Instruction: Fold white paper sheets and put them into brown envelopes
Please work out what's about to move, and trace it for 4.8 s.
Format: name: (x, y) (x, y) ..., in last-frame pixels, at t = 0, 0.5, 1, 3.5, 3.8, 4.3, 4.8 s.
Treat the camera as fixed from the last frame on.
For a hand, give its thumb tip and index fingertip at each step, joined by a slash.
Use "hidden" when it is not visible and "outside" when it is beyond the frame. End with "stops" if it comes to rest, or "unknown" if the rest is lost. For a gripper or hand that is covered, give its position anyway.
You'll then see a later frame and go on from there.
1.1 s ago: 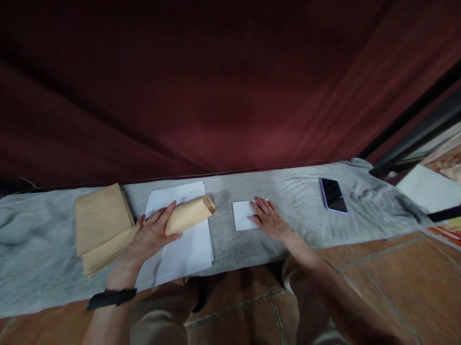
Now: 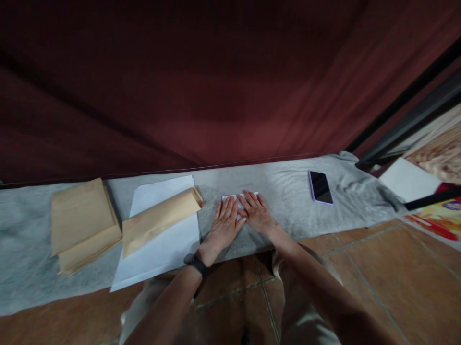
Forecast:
folded white paper: (238, 203) (244, 206) (246, 207) (247, 209) (247, 208) (250, 209) (252, 211)
small brown envelope: (161, 219) (161, 219) (161, 219) (161, 218) (165, 212) (204, 211) (215, 208)
left hand: (243, 219)/(238, 202) (240, 214)/(230, 197) (237, 215)/(227, 199) (192, 217)/(174, 186) (187, 220)/(174, 189) (221, 220)/(219, 188) (227, 221)/(230, 191)
right hand: (240, 212)/(238, 198) (254, 206)/(254, 193) (263, 199)/(260, 197) (256, 205)/(255, 204) (256, 204)/(254, 203) (257, 196)/(253, 192) unknown

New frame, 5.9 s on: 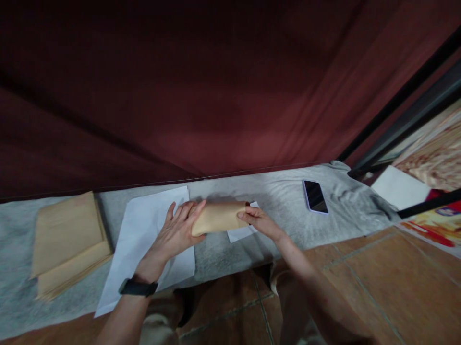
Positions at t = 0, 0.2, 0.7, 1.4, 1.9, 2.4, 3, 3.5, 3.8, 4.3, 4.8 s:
folded white paper: (244, 229) (244, 229) (245, 222) (254, 201) (245, 206) (246, 207) (247, 205) (244, 210) (246, 212) (248, 208) (249, 207)
small brown envelope: (213, 218) (210, 222) (191, 219) (189, 219) (187, 218) (190, 219) (195, 220) (198, 218) (204, 218) (210, 217) (211, 216)
left hand: (203, 232)/(205, 202) (216, 236)/(219, 205) (203, 227)/(201, 198) (198, 232)/(199, 200) (200, 230)/(199, 199) (202, 230)/(206, 201) (208, 233)/(207, 201) (212, 230)/(211, 200) (215, 231)/(216, 202) (222, 231)/(221, 202) (222, 230)/(222, 202)
right hand: (238, 215)/(237, 220) (233, 219)/(235, 226) (256, 210)/(260, 208) (264, 200)/(263, 200) (257, 202)/(254, 207) (258, 200)/(256, 204) (258, 199)/(255, 204) (247, 206)/(245, 214) (240, 210)/(240, 221) (236, 214)/(236, 224) (238, 214)/(238, 221)

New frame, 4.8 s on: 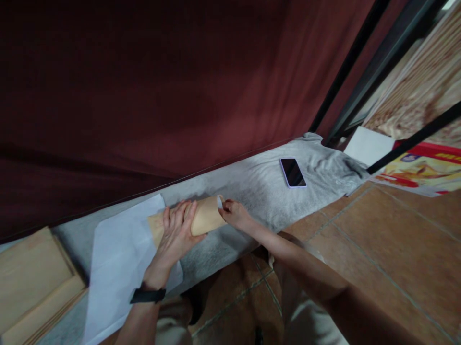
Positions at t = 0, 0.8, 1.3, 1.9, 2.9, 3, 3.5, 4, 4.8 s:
small brown envelope: (187, 220) (187, 220) (186, 220) (187, 221) (194, 204) (192, 202) (208, 210) (209, 214) (211, 214)
left hand: (204, 230)/(195, 203) (204, 229)/(193, 202) (204, 229)/(194, 203) (203, 229)/(196, 203) (204, 215)/(203, 212) (203, 215)/(202, 212) (206, 223)/(203, 218) (201, 226)/(196, 220) (215, 202)/(217, 189)
right hand: (218, 210)/(220, 217) (220, 208)/(218, 212) (221, 210)/(222, 205) (221, 211)/(221, 215) (219, 209)/(220, 211) (219, 210)/(220, 212) (225, 213)/(224, 212) (223, 220)/(218, 207) (224, 214)/(216, 207)

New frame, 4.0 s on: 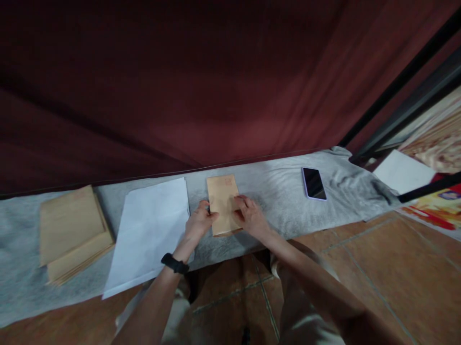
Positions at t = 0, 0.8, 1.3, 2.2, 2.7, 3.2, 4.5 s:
left hand: (216, 214)/(211, 207) (232, 195)/(235, 183) (238, 217)/(240, 202) (225, 207)/(231, 200) (232, 195)/(235, 184) (234, 218)/(235, 203) (224, 239)/(235, 230)
right hand: (237, 213)/(234, 200) (239, 208)/(232, 199) (246, 203)/(237, 202) (231, 219)/(225, 207) (241, 210)/(234, 215) (240, 209)/(231, 205) (236, 238)/(227, 221)

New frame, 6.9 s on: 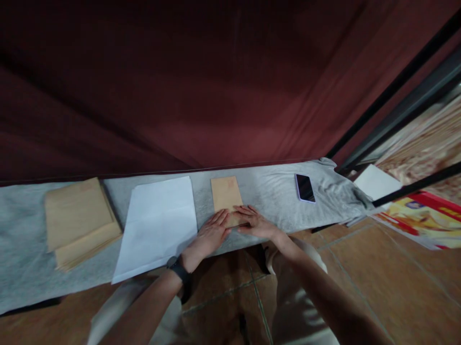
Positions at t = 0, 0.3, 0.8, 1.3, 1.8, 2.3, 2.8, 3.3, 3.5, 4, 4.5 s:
left hand: (229, 229)/(230, 215) (229, 227)/(231, 215) (225, 225)/(231, 215) (234, 238)/(234, 220) (229, 240)/(230, 219) (230, 243)/(226, 221) (224, 241)/(224, 221) (230, 206)/(230, 193) (234, 192)/(234, 182) (232, 206)/(233, 196) (236, 232)/(237, 215)
right hand: (237, 229)/(231, 215) (240, 225)/(237, 221) (240, 220)/(239, 220) (232, 225)/(228, 212) (223, 237)/(226, 216) (237, 233)/(240, 213) (224, 242)/(226, 219) (224, 241)/(227, 219) (223, 242)/(227, 218) (231, 231)/(234, 215) (243, 221)/(243, 209)

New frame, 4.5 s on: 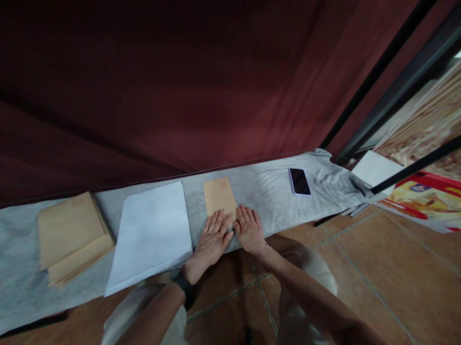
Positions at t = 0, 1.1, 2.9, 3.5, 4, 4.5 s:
left hand: (230, 234)/(231, 217) (215, 222)/(202, 209) (222, 222)/(216, 218) (221, 221)/(216, 216) unknown
right hand: (237, 223)/(237, 210) (228, 231)/(226, 215) (223, 226)/(221, 213) (224, 218)/(222, 208) (224, 217)/(222, 208) (226, 220)/(222, 212)

